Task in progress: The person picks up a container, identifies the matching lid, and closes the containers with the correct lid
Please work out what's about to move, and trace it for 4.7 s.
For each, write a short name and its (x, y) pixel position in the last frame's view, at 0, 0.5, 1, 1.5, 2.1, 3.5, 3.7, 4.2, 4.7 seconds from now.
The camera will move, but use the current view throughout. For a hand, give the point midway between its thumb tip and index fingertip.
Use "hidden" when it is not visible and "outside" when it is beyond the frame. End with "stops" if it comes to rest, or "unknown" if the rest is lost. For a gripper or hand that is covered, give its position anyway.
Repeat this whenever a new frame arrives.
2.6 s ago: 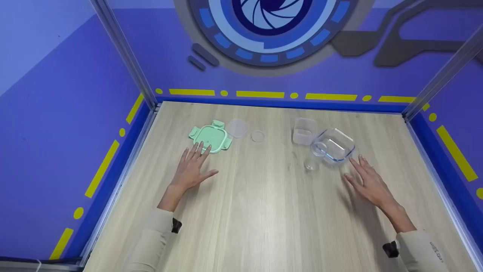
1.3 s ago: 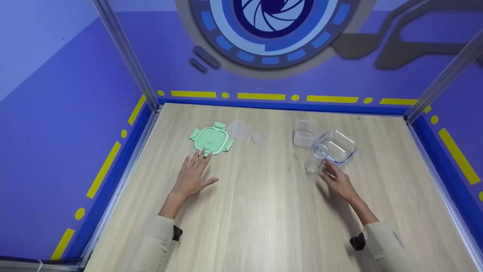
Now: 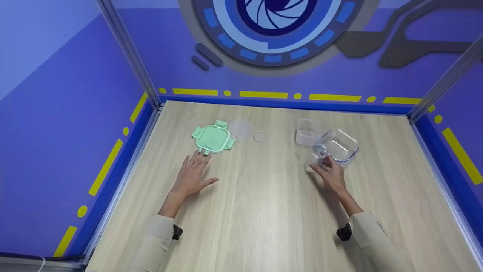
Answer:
clear cylindrical jar: (315, 158) (301, 164) (285, 167) (281, 165) stops
left hand: (217, 169) (218, 169) (219, 169) (220, 169) (229, 169) (260, 143) (262, 140) stops
right hand: (317, 164) (304, 167) (289, 170) (285, 169) stops

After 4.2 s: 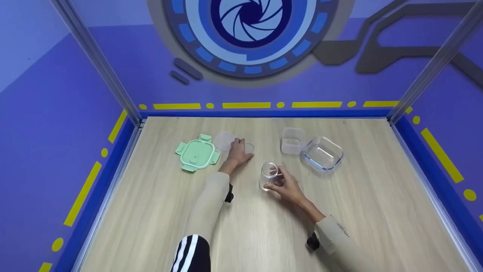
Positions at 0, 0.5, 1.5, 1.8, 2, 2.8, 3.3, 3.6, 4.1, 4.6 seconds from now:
small round translucent lid: (248, 149) (248, 152) (242, 157) (241, 161) (240, 164) (252, 167) (252, 166) (255, 166) (260, 168) (260, 169)
left hand: (251, 150) (251, 153) (246, 157) (245, 161) (244, 165) (256, 168) (260, 166) (262, 166) (268, 168) (267, 168)

